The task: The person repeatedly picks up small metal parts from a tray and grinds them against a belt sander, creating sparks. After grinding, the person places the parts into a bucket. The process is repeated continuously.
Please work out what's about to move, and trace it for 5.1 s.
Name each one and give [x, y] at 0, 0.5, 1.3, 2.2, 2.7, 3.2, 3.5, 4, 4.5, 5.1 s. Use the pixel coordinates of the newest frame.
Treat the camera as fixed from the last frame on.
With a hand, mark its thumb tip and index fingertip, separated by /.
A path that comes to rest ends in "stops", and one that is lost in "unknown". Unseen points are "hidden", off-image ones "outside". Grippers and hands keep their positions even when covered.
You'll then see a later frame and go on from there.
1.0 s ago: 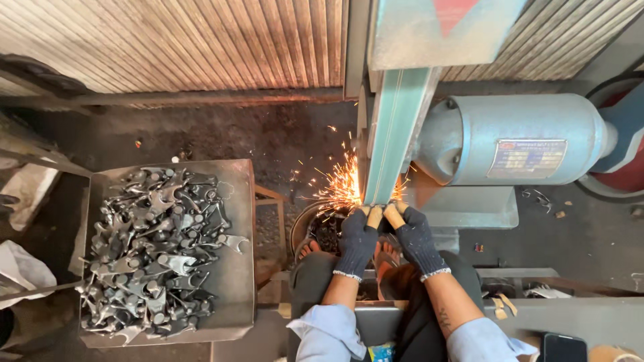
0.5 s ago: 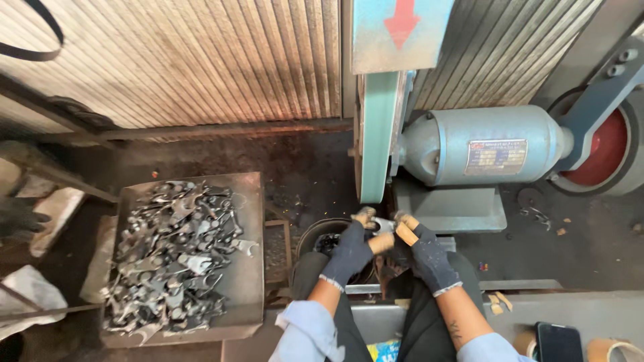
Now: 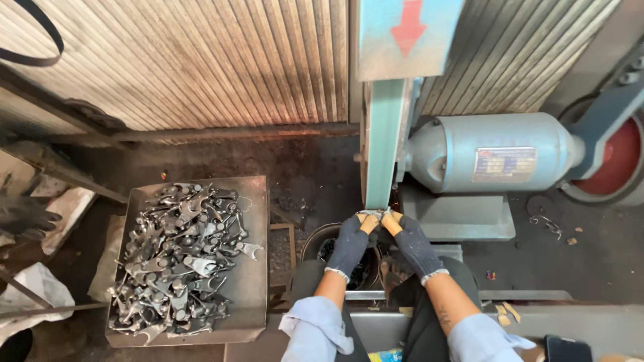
forked metal part: [376, 213] [395, 215] hidden hidden hidden hidden hidden hidden hidden hidden
forked metal part: [250, 249] [250, 249] [280, 238] [384, 220] [387, 243] [378, 213] [381, 218] [390, 216] hidden hidden
left hand: [377, 216]/[381, 220] [397, 216]/[395, 216] [294, 247]/[288, 236] [381, 221]/[379, 228] [391, 257]/[379, 232] [376, 220]/[379, 222] [379, 218]/[378, 219] [393, 220]/[389, 220] [234, 230]/[236, 228] [380, 254]/[381, 257]
right hand: [385, 220]/[382, 221] [400, 217]/[393, 221] [356, 289]/[356, 268] [390, 220]/[385, 228] [401, 236]/[397, 246] [385, 218]/[382, 220] [388, 219]/[382, 224] [397, 225]/[403, 220] [361, 305]/[363, 279] [396, 258]/[387, 250]

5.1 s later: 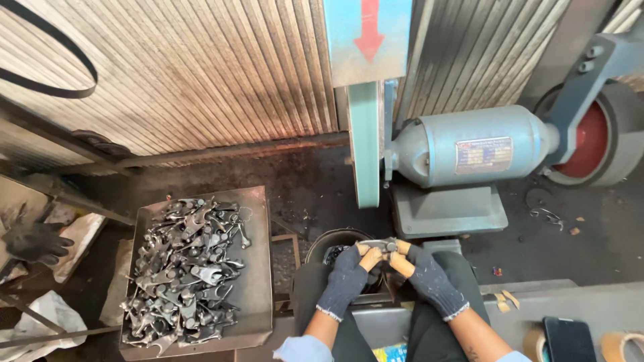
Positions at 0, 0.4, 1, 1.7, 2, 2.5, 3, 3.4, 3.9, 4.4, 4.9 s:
forked metal part: [379, 244] [371, 219] [387, 219] [378, 245] [379, 219] [386, 218] hidden hidden hidden hidden hidden
forked metal part: [245, 237] [245, 237] [245, 237] [245, 237] [245, 237] [245, 237] [233, 226] [307, 238] [374, 219] [380, 220] [389, 222]
left hand: [376, 252]/[377, 255] [371, 218]/[372, 219] [386, 221]/[381, 226] [377, 252]/[380, 249] [377, 228]/[380, 232] [385, 217]/[386, 218] [248, 231]/[244, 230] [318, 246]/[310, 240] [371, 225]/[376, 230] [378, 222]/[376, 227] [393, 230]/[390, 222]
right hand: [390, 254]/[382, 248] [376, 221]/[377, 220] [391, 219]/[388, 222] [388, 251]/[380, 255] [384, 224]/[378, 227] [389, 216]/[387, 229] [376, 273]/[381, 255] [354, 279]/[353, 267] [384, 228]/[379, 227] [384, 221]/[379, 223] [402, 227]/[397, 222]

